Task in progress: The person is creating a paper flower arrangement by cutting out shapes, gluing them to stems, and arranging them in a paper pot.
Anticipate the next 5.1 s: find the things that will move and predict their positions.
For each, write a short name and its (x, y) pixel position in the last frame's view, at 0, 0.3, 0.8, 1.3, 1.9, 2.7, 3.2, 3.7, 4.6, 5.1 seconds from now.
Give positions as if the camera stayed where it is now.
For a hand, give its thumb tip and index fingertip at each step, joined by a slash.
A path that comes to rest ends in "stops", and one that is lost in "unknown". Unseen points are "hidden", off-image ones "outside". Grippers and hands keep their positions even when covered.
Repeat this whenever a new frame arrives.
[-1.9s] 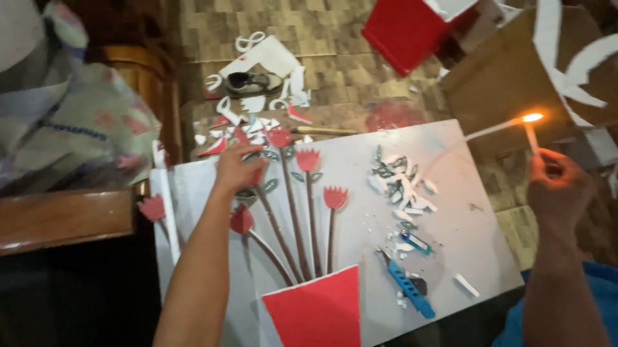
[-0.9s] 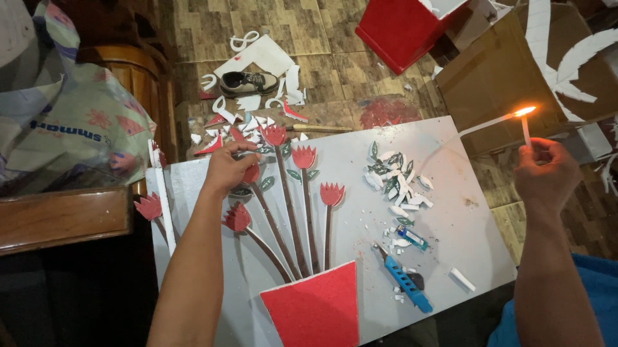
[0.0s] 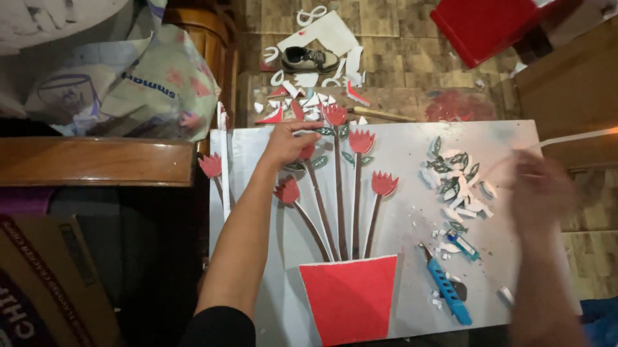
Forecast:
translucent glue stick: (424, 151) (368, 151) (355, 143) (357, 147) (367, 147) (380, 147) (346, 135) (344, 136) (342, 136) (340, 131)
right hand: (516, 169)/(514, 155) (369, 155)/(369, 146) (354, 146)/(350, 138) (357, 145)/(352, 139) (357, 142)/(353, 145) (363, 154)/(364, 144) (333, 151)/(339, 137) (331, 152)/(337, 138) (333, 151)/(337, 136) (330, 141)/(337, 135)

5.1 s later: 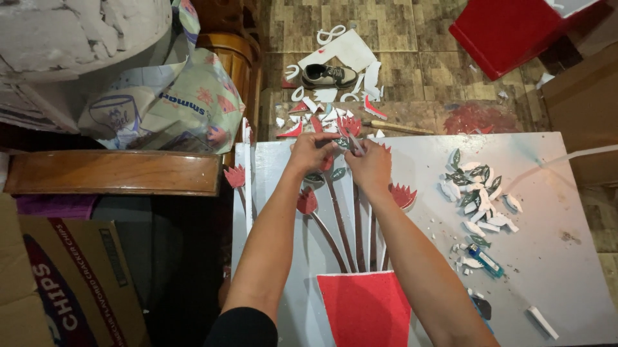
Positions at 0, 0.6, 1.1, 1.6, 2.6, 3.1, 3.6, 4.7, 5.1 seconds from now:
translucent glue stick: (356, 145) (355, 145) (354, 147) (354, 146) (367, 132) (401, 128) (476, 184) outside outside
small green leaf cutout: hidden hidden hidden hidden hidden hidden (432, 194) (383, 222) (382, 222)
left hand: (336, 145)/(340, 135) (336, 145)/(340, 136) (338, 150)/(339, 137) (338, 150)/(339, 137) (333, 145)/(338, 134) (330, 155)/(329, 143) (316, 132)/(321, 130) (383, 230)/(382, 209) (383, 230)/(380, 207)
right hand: (347, 154)/(353, 148) (348, 154)/(353, 150) (348, 155)/(352, 152) (348, 155)/(353, 151) (354, 143)/(375, 140) (376, 135)/(384, 131) (429, 189)/(440, 184) outside outside

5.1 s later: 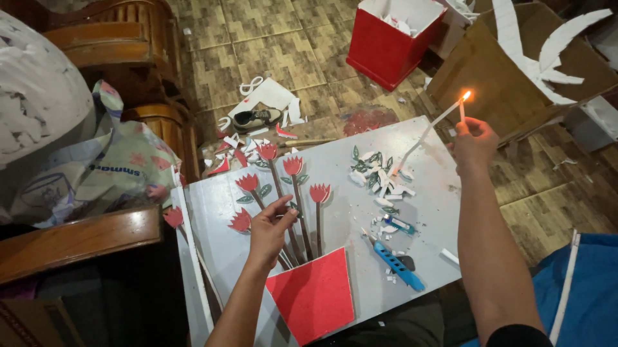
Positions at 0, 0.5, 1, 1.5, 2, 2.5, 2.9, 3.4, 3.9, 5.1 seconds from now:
translucent glue stick: (462, 113) (465, 114) (404, 155) (330, 206) (330, 206) (339, 197) (333, 202) (324, 215) (307, 204) (289, 151)
small green leaf cutout: (292, 205) (296, 208) (306, 204) (315, 204) (315, 205) (318, 214) (314, 230) (307, 232) (295, 225) (280, 159)
left hand: (295, 212)/(290, 195) (297, 210)/(292, 204) (304, 206)/(302, 197) (310, 206)/(311, 199) (312, 208)/(313, 201) (313, 216)/(316, 208) (318, 238)/(297, 196) (308, 241)/(280, 196) (295, 229)/(271, 196) (219, 186)/(222, 185)
right hand: (460, 126)/(463, 122) (465, 121)/(465, 119) (399, 166)/(393, 160) (332, 211)/(330, 205) (337, 208)/(335, 205) (345, 199)/(347, 199) (317, 220)/(312, 211) (310, 231)/(301, 227) (299, 231)/(291, 224) (284, 162)/(280, 156)

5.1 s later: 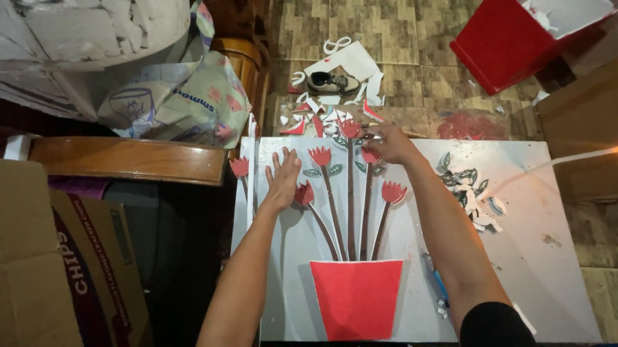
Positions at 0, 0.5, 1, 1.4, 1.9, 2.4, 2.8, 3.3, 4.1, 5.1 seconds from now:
translucent glue stick: (373, 136) (372, 137) (373, 140) (374, 137) (373, 138) (371, 138) hidden hidden (424, 130) (524, 306)
left hand: (298, 155)/(294, 151) (346, 166)/(335, 156) (359, 162)/(347, 155) (356, 160)/(348, 154) (355, 161)/(347, 154) (355, 161)/(350, 157) (355, 161)/(348, 157) (356, 159)/(347, 154) (236, 235)/(230, 231) (233, 231)/(242, 239)
right hand: (363, 146)/(360, 137) (361, 148)/(359, 135) (361, 148)/(358, 134) (359, 151)/(357, 137) (359, 151)/(356, 138) (358, 148)/(357, 136) (354, 152)/(358, 136) (351, 151)/(359, 135) (419, 131)/(413, 125) (590, 306)/(600, 306)

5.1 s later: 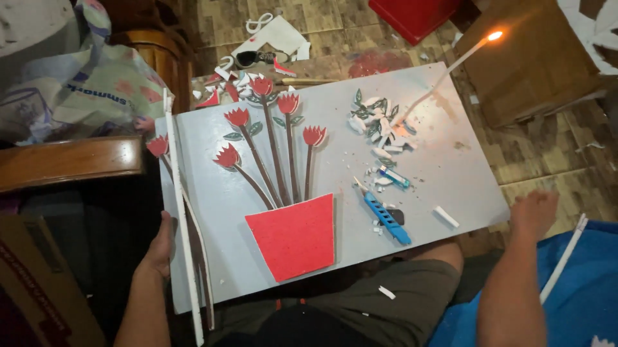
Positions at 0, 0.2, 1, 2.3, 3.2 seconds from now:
translucent glue stick: (463, 220) (483, 240) hidden hidden (347, 150)
left hand: (164, 211)/(184, 222) (156, 213)/(184, 215) (172, 211)/(196, 227) (181, 206)/(194, 218) (174, 204)/(190, 219)
right hand: (517, 206)/(525, 203) (504, 224)/(502, 216) (481, 215)/(475, 219) (551, 213)/(551, 217) (348, 160)/(343, 162)

